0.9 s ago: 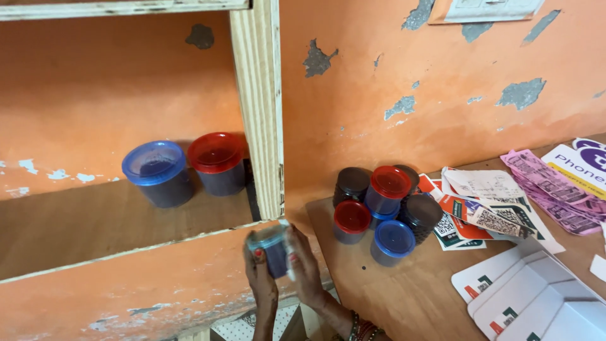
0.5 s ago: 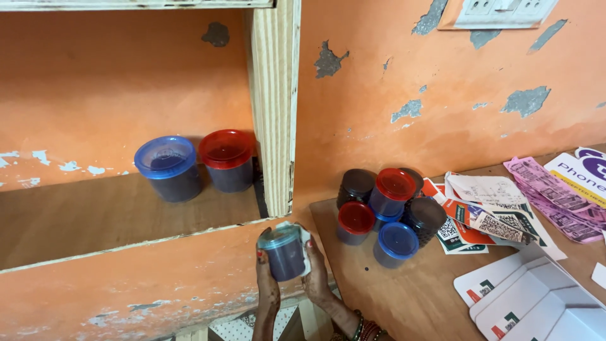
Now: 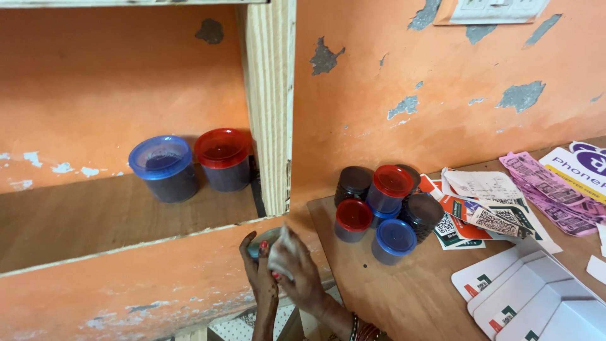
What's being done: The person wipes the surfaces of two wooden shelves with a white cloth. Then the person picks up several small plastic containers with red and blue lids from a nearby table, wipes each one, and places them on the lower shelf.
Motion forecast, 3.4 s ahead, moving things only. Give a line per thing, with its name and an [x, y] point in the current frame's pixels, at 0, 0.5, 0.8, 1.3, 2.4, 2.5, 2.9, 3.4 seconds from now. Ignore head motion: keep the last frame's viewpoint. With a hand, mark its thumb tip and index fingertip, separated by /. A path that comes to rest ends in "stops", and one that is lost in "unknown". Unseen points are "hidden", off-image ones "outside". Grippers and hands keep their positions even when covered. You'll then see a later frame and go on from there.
small plastic container with teal lid: [265, 249] [272, 256] [277, 263] [271, 265] [272, 260] [255, 250] [267, 262] [273, 262]
white cloth: [281, 254] [288, 251] [295, 253] [289, 256] [287, 256] [270, 248] [276, 249] [294, 256]
left hand: [264, 243]/[254, 234] [263, 244]/[255, 237] [265, 245]/[262, 238] [256, 246]/[255, 239] [256, 244]/[257, 238] [261, 242]/[254, 236] [258, 246]/[256, 240] [247, 248]/[252, 237]
right hand: [278, 267]/[277, 240] [291, 260]/[289, 233] [298, 256]/[293, 234] [290, 255]/[283, 234] [289, 260]/[283, 237] [277, 272]/[270, 246] [280, 270]/[277, 242] [291, 254]/[290, 237]

